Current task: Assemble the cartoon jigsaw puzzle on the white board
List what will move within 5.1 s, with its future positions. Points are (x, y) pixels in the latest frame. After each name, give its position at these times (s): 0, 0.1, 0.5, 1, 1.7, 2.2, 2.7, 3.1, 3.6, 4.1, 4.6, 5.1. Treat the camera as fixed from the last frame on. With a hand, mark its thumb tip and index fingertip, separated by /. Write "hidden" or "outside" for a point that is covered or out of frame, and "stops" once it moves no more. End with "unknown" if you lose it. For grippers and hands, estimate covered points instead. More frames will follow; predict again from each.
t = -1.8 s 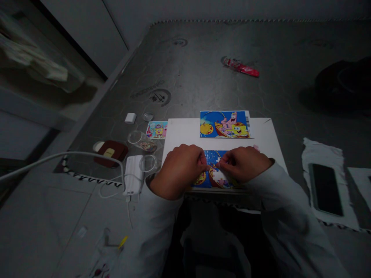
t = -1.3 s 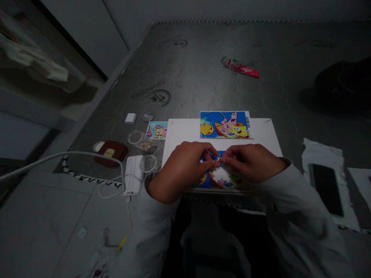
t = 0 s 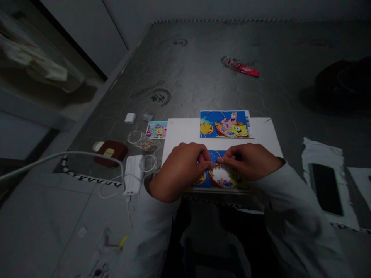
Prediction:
pink and yellow jigsaw piece: (220, 161) (217, 164) (217, 164) (216, 165) (217, 166) (230, 161) (232, 161) (233, 161) (232, 161) (230, 161) (221, 157) (225, 157)
blue and pink jigsaw piece: hidden hidden hidden hidden hidden hidden (177, 154) (180, 154) (179, 153) (195, 150) (213, 155) (218, 157)
left hand: (213, 164)/(208, 162) (208, 166)/(204, 165) (206, 166)/(203, 166) (206, 167)/(202, 166) (206, 167)/(203, 166) (191, 157)/(189, 158) (166, 152)/(165, 151) (178, 153)/(176, 154) (177, 155)/(175, 152) (193, 149)/(196, 149) (211, 155)/(215, 151) (212, 161)/(216, 152)
right hand: (218, 159)/(226, 165) (216, 162)/(227, 168) (216, 162)/(226, 169) (216, 164)/(225, 167) (218, 164)/(227, 168) (231, 156)/(243, 162) (232, 159)/(246, 163) (233, 160)/(247, 166) (233, 161)/(248, 165) (230, 159)/(241, 163) (219, 155)/(222, 157) (223, 154)/(226, 161)

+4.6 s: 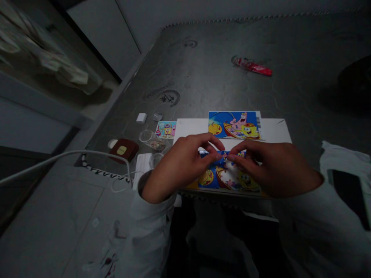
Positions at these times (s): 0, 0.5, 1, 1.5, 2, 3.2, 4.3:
pink and yellow jigsaw piece: (230, 158) (234, 158) (235, 161) (240, 163) (245, 165) (240, 166) (238, 165)
blue and pink jigsaw piece: (221, 155) (226, 158) (228, 161) (228, 163) (234, 166) hidden (233, 166)
left hand: (219, 155)/(224, 152) (220, 161)/(225, 152) (223, 165)/(224, 158) (223, 169)/(221, 163) (230, 172)/(228, 165) (230, 173)/(229, 167) (230, 164)/(229, 166)
right hand: (227, 156)/(231, 158) (232, 155)/(234, 162) (232, 158)/(236, 164) (243, 158)/(246, 160) (244, 163)/(250, 163) (240, 165)/(245, 166) (239, 165)/(245, 166)

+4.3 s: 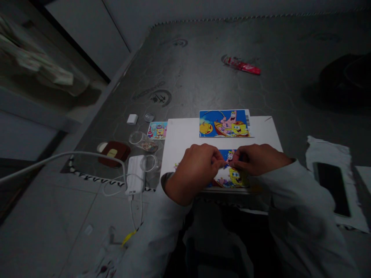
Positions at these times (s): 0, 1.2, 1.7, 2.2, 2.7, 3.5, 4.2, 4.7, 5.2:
pink and yellow jigsaw piece: (230, 163) (230, 163) (228, 164) (229, 163) (231, 163) (229, 163) (229, 163) (225, 157) (224, 157)
blue and pink jigsaw piece: (225, 164) (225, 165) (216, 157) (224, 165) (226, 166) (213, 156) (220, 159) (215, 153) (212, 153)
left hand: (222, 162)/(221, 164) (222, 165)/(214, 165) (215, 158)/(209, 158) (222, 167)/(218, 162) (223, 168)/(220, 164) (210, 157)/(210, 157) (218, 158)/(216, 156) (213, 154)/(210, 153) (209, 154)/(207, 153)
right hand: (231, 163)/(237, 164) (231, 162)/(236, 163) (228, 163)/(234, 164) (229, 161)/(235, 164) (232, 162)/(235, 163) (230, 163)/(235, 164) (230, 162)/(236, 164) (226, 154)/(231, 157) (224, 155)/(228, 156)

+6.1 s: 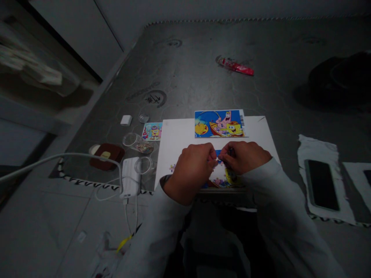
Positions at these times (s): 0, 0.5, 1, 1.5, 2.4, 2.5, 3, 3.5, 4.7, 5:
blue and pink jigsaw piece: (217, 161) (213, 151) (215, 158) (216, 159) hidden hidden hidden hidden hidden hidden
pink patterned jigsaw piece: hidden hidden hidden hidden hidden hidden hidden hidden (250, 147) (219, 159)
left hand: (214, 162)/(213, 160) (215, 151)/(211, 149) (214, 154)/(214, 155) (213, 157)/(213, 157) (199, 149)/(196, 149) (199, 149)/(195, 150) (176, 149)/(174, 150) (166, 157)/(168, 158) (202, 162)/(203, 155) (223, 172)/(218, 156)
right hand: (223, 154)/(224, 156) (219, 155)/(220, 156) (222, 159)/(223, 161) (226, 159)/(227, 159) (218, 158)/(222, 158) (218, 157)/(222, 158) (222, 153)/(226, 154) (222, 151)/(227, 153) (250, 145)/(253, 148) (227, 161)/(223, 164)

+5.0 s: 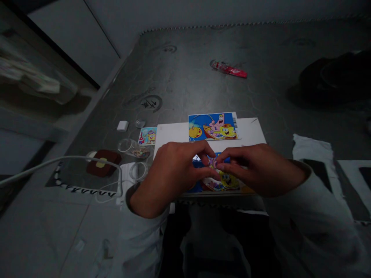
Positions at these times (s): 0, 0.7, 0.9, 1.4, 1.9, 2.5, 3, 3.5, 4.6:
pink patterned jigsaw piece: (213, 162) (217, 160) (214, 161) (212, 164) (211, 167) (215, 167) (216, 166) (217, 170) (223, 174)
left hand: (216, 175)/(211, 160) (210, 158)/(217, 154) (209, 154)/(217, 148) (207, 159)/(210, 159) (203, 158)/(208, 156) (209, 163)/(212, 162) (208, 159)/(214, 153) (211, 166)/(212, 167) (210, 173)/(206, 176)
right hand: (220, 164)/(217, 167) (219, 160)/(221, 164) (216, 162)/(215, 164) (213, 162)/(216, 166) (214, 166)/(216, 169) (216, 168)/(214, 170) (216, 165)/(218, 169) (219, 170)/(219, 173) (227, 178)/(229, 173)

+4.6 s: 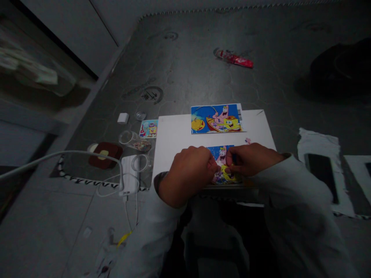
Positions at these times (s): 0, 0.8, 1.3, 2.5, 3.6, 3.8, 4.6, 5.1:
pink patterned jigsaw piece: (225, 168) (225, 168) (220, 161) (222, 162) (259, 153) (264, 158) (252, 158) (253, 159)
left hand: (213, 165)/(208, 169) (217, 165)/(215, 167) (215, 156)/(217, 156) (212, 166)/(212, 168) (195, 158)/(196, 158) (170, 148)/(172, 152) (172, 144)/(171, 151) (173, 142)/(173, 147)
right hand: (229, 171)/(231, 166) (228, 170)/(231, 166) (223, 163)/(225, 165) (224, 161)/(226, 163) (260, 153)/(262, 154) (266, 156)/(269, 152) (255, 157)/(255, 155) (251, 147)/(249, 141)

